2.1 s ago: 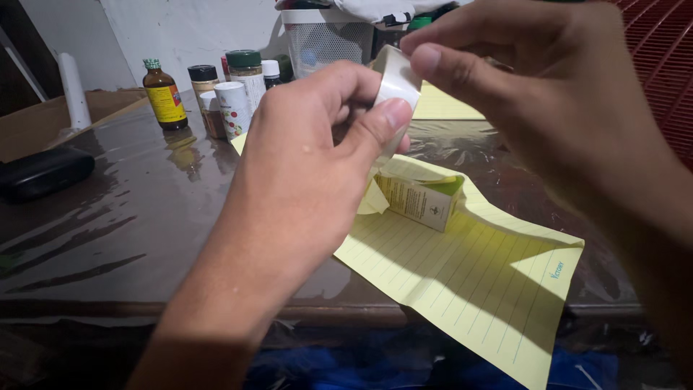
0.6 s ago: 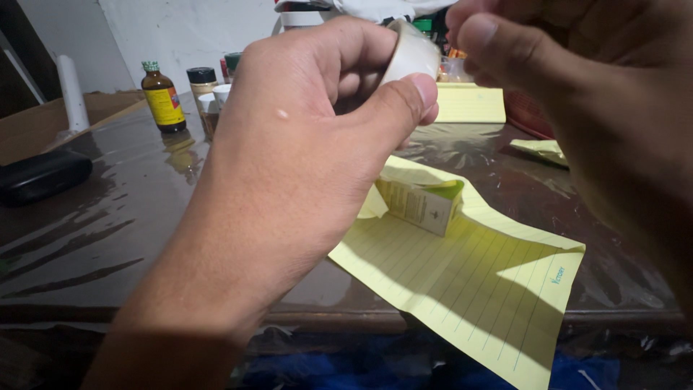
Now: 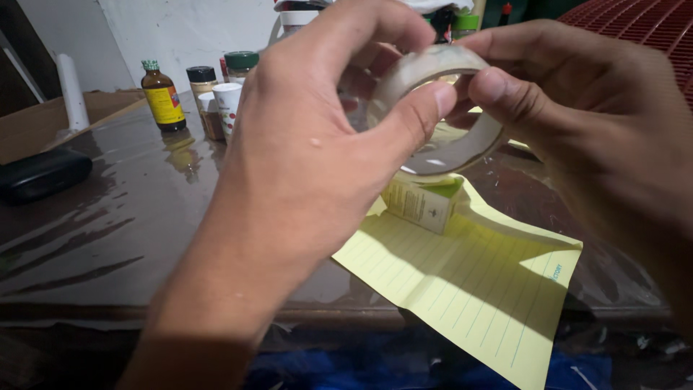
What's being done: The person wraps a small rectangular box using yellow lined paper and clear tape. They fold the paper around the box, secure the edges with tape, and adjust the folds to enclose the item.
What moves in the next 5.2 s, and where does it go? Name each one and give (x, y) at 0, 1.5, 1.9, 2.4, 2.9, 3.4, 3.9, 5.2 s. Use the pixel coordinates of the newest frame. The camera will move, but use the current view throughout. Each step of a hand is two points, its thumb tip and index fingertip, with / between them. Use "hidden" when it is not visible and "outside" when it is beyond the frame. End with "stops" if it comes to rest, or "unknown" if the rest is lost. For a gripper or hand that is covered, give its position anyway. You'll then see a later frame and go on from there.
roll of clear tape: (439, 114) (469, 62) (459, 72) (427, 148) (476, 169) (360, 115) (334, 177) (392, 145)
creased yellow lined paper sheet: (460, 269) (460, 269) (460, 269) (460, 269) (460, 269) (460, 269) (436, 237) (435, 223)
small white and green box: (422, 204) (422, 204) (422, 204) (422, 204) (422, 204) (422, 204) (408, 182) hidden
left hand: (446, 97)/(427, 57) (422, 51)/(421, 41) (442, 40)/(446, 62) (425, 100)/(411, 181) (494, 84)/(477, 64) (348, 42)/(381, 90) (289, 135)/(316, 141) (403, 147)/(416, 143)
right hand: (485, 86)/(456, 62) (520, 59)/(478, 15) (525, 66)/(484, 23) (459, 141)/(424, 107) (477, 105)/(441, 106) (472, 105)/(448, 118) (408, 189)/(396, 163) (426, 84)/(373, 109)

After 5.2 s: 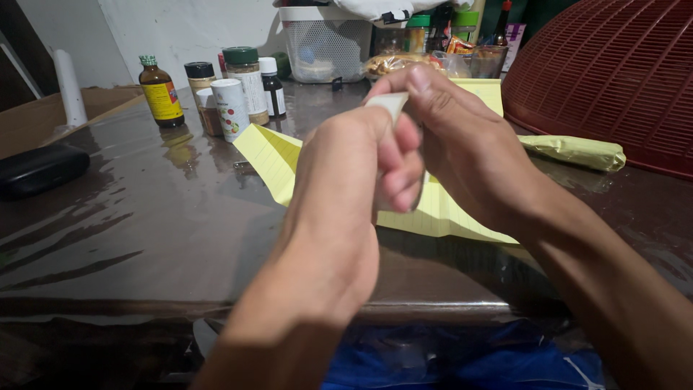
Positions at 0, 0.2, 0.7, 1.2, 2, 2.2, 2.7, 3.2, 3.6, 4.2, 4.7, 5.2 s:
roll of clear tape: (390, 135) (425, 133) (456, 139) (467, 148) (472, 136) (475, 125) (466, 105) (427, 132) (430, 137) (439, 148) (446, 162) (424, 122)
left hand: (400, 137)/(413, 134) (409, 107)/(386, 105) (420, 104)/(411, 98) (416, 107)/(403, 105) (439, 96)/(429, 93) (453, 81)/(441, 83) (443, 63)/(465, 98) (418, 124)/(455, 113) (413, 114)/(452, 101) (416, 127)/(404, 115) (416, 118)/(398, 116) (453, 130)/(447, 161)
right hand: (424, 74)/(371, 100) (454, 58)/(409, 87) (453, 51)/(419, 95) (447, 62)/(428, 118) (462, 47)/(433, 97) (484, 30)/(439, 75) (539, 26)/(459, 53) (483, 58)/(421, 90) (482, 62)/(426, 93) (471, 65)/(418, 105) (455, 93)/(416, 139) (450, 76)/(404, 117)

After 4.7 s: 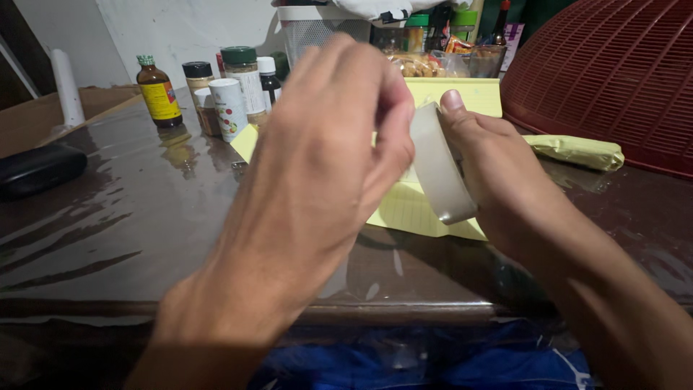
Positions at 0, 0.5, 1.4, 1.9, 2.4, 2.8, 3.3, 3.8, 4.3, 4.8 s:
roll of clear tape: (442, 163) (420, 124) (396, 155) (337, 106) (305, 103) (309, 112) (319, 73) (318, 156) (316, 242) (323, 226)
left hand: (410, 120)/(393, 118) (447, 132)/(442, 163) (417, 158)/(389, 200) (383, 107)/(325, 145) (330, 107)/(293, 113) (336, 107)/(301, 124) (327, 59)/(310, 52) (339, 173)/(337, 171) (319, 173)/(321, 174) (335, 148)/(340, 159)
right hand: (450, 94)/(412, 140) (445, 78)/(400, 118) (418, 136)/(413, 130) (412, 67)/(397, 89) (373, 109)/(369, 103) (375, 107)/(374, 112) (393, 38)/(394, 50) (358, 117)/(357, 118) (349, 129)/(345, 125) (355, 123)/(350, 108)

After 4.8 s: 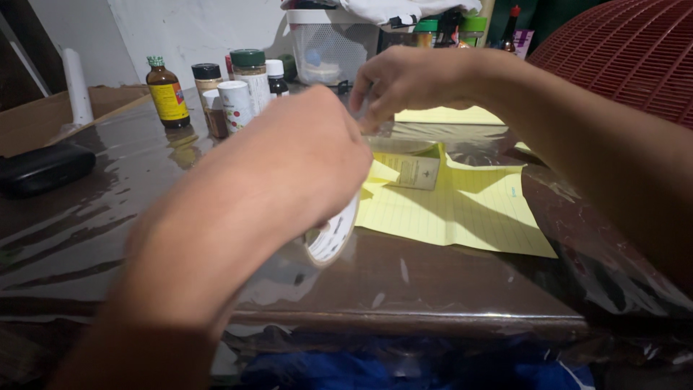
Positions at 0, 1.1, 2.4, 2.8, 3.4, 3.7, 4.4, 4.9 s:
roll of clear tape: (332, 225) (182, 92) (348, 54) (349, 49) (352, 44) (349, 66) (346, 148) (353, 165)
creased yellow lined paper sheet: (412, 210) (415, 208) (334, 206) (333, 206) (333, 204) (333, 204) (330, 215) (330, 219)
left hand: (347, 149)/(351, 160) (174, 34)/(167, 53) outside/(321, 9) outside/(336, 4) outside/(329, 12) (348, 7)/(352, 27) (369, 88)/(371, 94) (371, 100)/(381, 103)
right hand: (365, 125)/(361, 110) (365, 135)/(357, 151) (376, 150)/(377, 155) (390, 145)/(378, 152) (400, 75)/(399, 64) (426, 85)/(422, 86) (409, 132)/(407, 138) (399, 157)/(393, 155)

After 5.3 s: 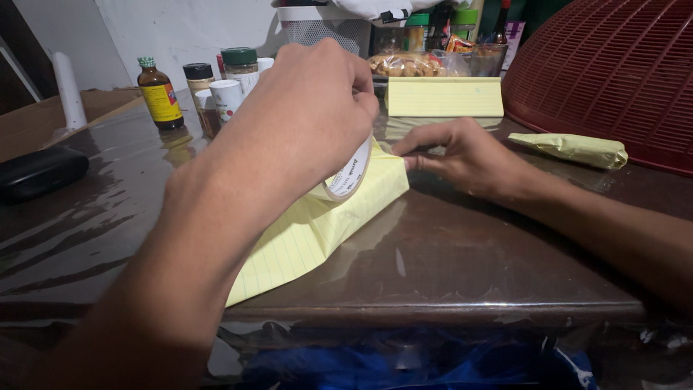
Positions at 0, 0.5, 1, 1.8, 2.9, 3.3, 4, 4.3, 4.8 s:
roll of clear tape: (344, 168) (305, 149) (292, 154) (279, 150) (267, 154) (216, 148) (227, 149) (247, 133) (346, 107)
creased yellow lined paper sheet: (325, 225) (300, 218) (277, 223) (269, 229) (265, 235) (260, 232) (260, 232) (260, 232) (380, 176)
left hand: (360, 96)/(368, 99) (343, 115)/(361, 119) (324, 123)/(341, 128) (304, 129)/(308, 108) (263, 121)/(283, 106) (247, 119)/(257, 103) (203, 38)/(227, 83) (265, 186)/(221, 183) (355, 175)/(343, 145)
right hand: (405, 168)/(387, 159) (405, 182)/(380, 172) (374, 176)/(369, 170) (349, 199)/(340, 154) (355, 219)/(326, 185) (352, 174)/(321, 158) (263, 130)/(280, 135) (286, 132)/(308, 134) (367, 126)/(370, 104)

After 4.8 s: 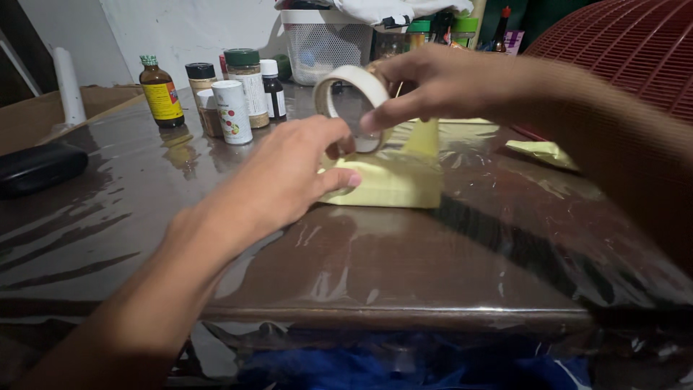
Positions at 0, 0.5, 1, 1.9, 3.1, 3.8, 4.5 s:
roll of clear tape: (352, 110) (401, 112) (419, 115) (409, 121) (405, 112) (414, 104) (417, 105)
creased yellow lined paper sheet: (384, 179) (437, 202) (436, 201) (436, 201) (482, 210) (440, 205) (440, 205)
metal nail clipper: hidden hidden hidden (368, 169) (449, 209) (378, 157) (381, 163)
left hand: (359, 178)/(348, 147) (363, 165)/(393, 150) (338, 121)/(329, 120) (376, 159)/(370, 176) (447, 218)/(434, 199) (385, 159)/(373, 173) (394, 163)/(378, 171)
right hand: (372, 130)/(376, 108) (421, 108)/(425, 119) (447, 97)/(423, 124) (426, 143)/(396, 137) (419, 119)/(392, 116) (429, 116)/(399, 110) (430, 111)/(400, 104)

